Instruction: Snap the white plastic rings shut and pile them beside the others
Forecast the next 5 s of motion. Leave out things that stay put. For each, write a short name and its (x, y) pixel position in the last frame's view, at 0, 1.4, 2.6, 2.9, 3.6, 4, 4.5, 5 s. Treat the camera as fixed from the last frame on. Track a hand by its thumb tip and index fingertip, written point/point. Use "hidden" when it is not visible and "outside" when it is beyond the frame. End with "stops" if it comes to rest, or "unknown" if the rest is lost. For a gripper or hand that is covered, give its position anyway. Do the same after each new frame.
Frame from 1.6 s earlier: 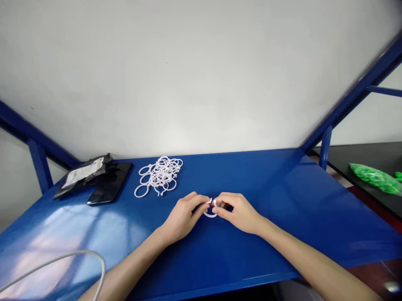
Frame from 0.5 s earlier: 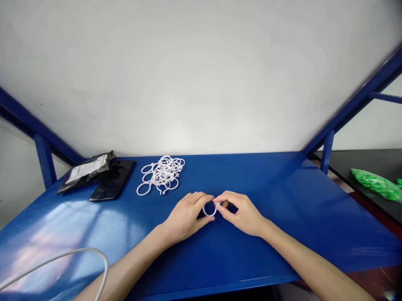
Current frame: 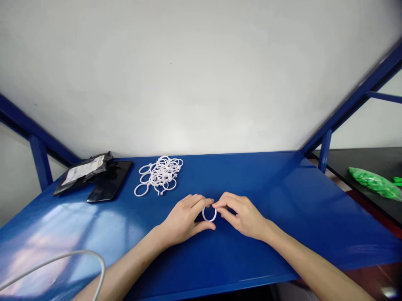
white plastic snap ring: (209, 212) (249, 172) stops
white plastic snap ring: hidden (205, 195) (210, 206) (209, 207) (232, 176) (241, 173) stops
left hand: (216, 228)/(214, 205) (204, 203)/(204, 204) (213, 217)/(209, 217) (212, 216)/(208, 216) (168, 173)/(173, 164) (168, 174)/(168, 173) (168, 174)/(167, 174) (207, 206)/(208, 212)
right hand: (218, 207)/(213, 209) (220, 200)/(217, 187) (218, 205)/(216, 205) (217, 209)/(216, 210) (238, 178)/(236, 178) (247, 173)/(245, 175) (248, 173)/(246, 174) (211, 217)/(208, 214)

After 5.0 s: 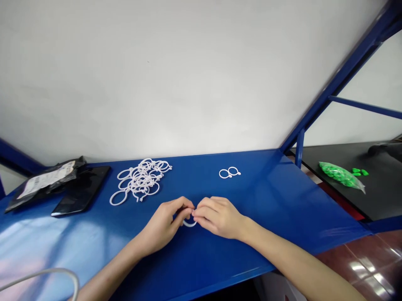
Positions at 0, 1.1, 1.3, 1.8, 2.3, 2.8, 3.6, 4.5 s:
white plastic snap ring: (190, 218) (191, 213) (201, 192) (224, 174) stops
white plastic snap ring: hidden hidden hidden hidden (190, 206) (192, 207) (196, 201) (222, 170)
left hand: (191, 208)/(192, 214) (191, 208)/(195, 206) (169, 189)/(173, 184) (145, 183)/(144, 186) (195, 215)/(192, 221) (187, 203)/(191, 207) (149, 180)/(149, 177) (186, 202)/(183, 204)
right hand: (195, 219)/(192, 216) (200, 211)/(196, 213) (210, 191)/(206, 191) (230, 174)/(228, 173) (197, 212)/(192, 210) (201, 208)/(195, 205) (205, 201)/(200, 201) (212, 188)/(207, 181)

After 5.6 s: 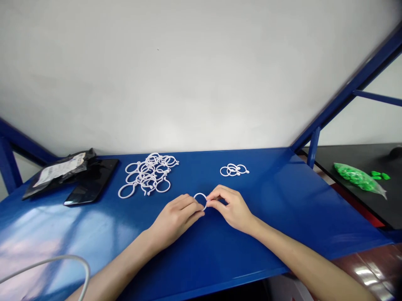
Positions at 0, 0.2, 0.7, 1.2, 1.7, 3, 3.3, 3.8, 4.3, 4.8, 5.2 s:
white plastic snap ring: (200, 201) (200, 205) (236, 166) (235, 164) (235, 164) hidden hidden hidden hidden hidden hidden
white plastic snap ring: (163, 186) (163, 186) (164, 186) (199, 201) (202, 203) (234, 169) (232, 169) hidden hidden hidden hidden
white plastic snap ring: hidden hidden hidden hidden hidden hidden (189, 194) (200, 202) (199, 208) (228, 169) (224, 161)
white plastic snap ring: hidden hidden hidden hidden hidden hidden (148, 186) (148, 186) (148, 186) (148, 186) (176, 187)
left hand: (203, 212)/(204, 212) (204, 214)/(204, 214) (172, 187)/(169, 190) (199, 208)/(199, 214) (203, 213)/(203, 216) (156, 180)/(155, 183) (193, 200)/(193, 202) (203, 210)/(199, 213) (207, 219)/(202, 217) (136, 187)/(150, 185) (176, 193)/(175, 196)
right hand: (206, 201)/(208, 203) (206, 202)/(207, 206) (239, 164)/(240, 167) (210, 200)/(203, 195) (208, 200)/(207, 201) (240, 166)/(238, 163) (211, 198)/(207, 191) (208, 201)/(203, 200) (208, 205)/(204, 207) (235, 169)/(231, 168) (232, 172)/(231, 166)

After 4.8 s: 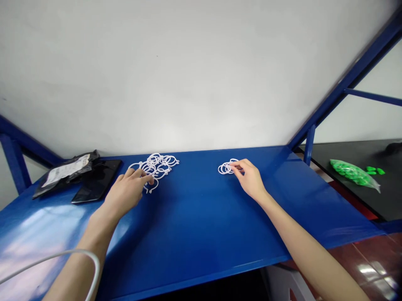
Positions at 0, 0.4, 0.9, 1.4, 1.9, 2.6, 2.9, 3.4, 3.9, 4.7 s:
white plastic snap ring: (226, 167) (222, 159) stops
white plastic snap ring: (151, 184) (177, 184) (197, 198) (201, 200) (214, 174) (222, 169) hidden hidden hidden hidden
white plastic snap ring: hidden hidden hidden hidden hidden (201, 199) (200, 208) (195, 211) (201, 198) (228, 166)
left hand: (139, 186)/(153, 184) (177, 190)/(176, 193) (204, 209)/(200, 210) (203, 210)/(199, 212) (171, 178)/(170, 172) (197, 199)/(199, 200) (196, 198)/(201, 204) (196, 197)/(198, 201) (167, 175)/(167, 170) (165, 176)/(164, 177)
right hand: (233, 167)/(230, 167) (231, 170)/(229, 164) (204, 202)/(200, 201) (207, 202)/(204, 204) (221, 175)/(219, 175) (207, 201)/(202, 193) (205, 207)/(200, 205) (204, 209)/(196, 209) (210, 196)/(204, 197) (234, 166)/(233, 169)

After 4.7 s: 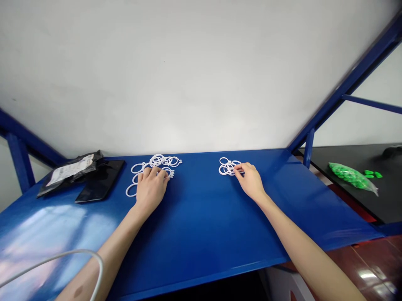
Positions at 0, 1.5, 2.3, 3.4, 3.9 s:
white plastic snap ring: hidden (219, 175) (229, 176) (226, 177) hidden
white plastic snap ring: hidden (167, 174) (169, 178) (202, 202) (212, 182)
left hand: (167, 176)/(166, 178) (173, 179)/(171, 174) (171, 183)/(170, 182) (206, 209)/(201, 211) (191, 188)/(190, 182)
right hand: (235, 168)/(234, 170) (225, 177)/(219, 177) (241, 170)/(238, 170) (208, 204)/(204, 205) (216, 184)/(213, 185)

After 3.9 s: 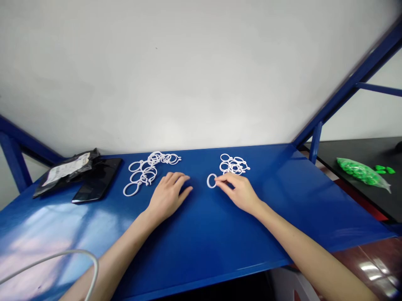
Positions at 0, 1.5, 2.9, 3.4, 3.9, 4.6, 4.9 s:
white plastic snap ring: (212, 181) (227, 169) hidden hidden hidden hidden hidden
white plastic snap ring: hidden (202, 197) (221, 170) (232, 166) (231, 166) hidden hidden
white plastic snap ring: hidden (167, 162) (167, 162) (166, 167) (200, 193) (204, 195) (204, 196)
left hand: (190, 186)/(190, 180) (203, 205)/(205, 213) (189, 184)/(191, 179) (167, 172)/(168, 174) (207, 199)/(207, 201) (206, 205)/(207, 206) (206, 207)/(207, 207)
right hand: (217, 182)/(214, 183) (208, 200)/(206, 195) (230, 171)/(227, 170) (237, 165)/(235, 163) (209, 199)/(205, 197) (212, 195)/(206, 194) (213, 197)/(205, 195)

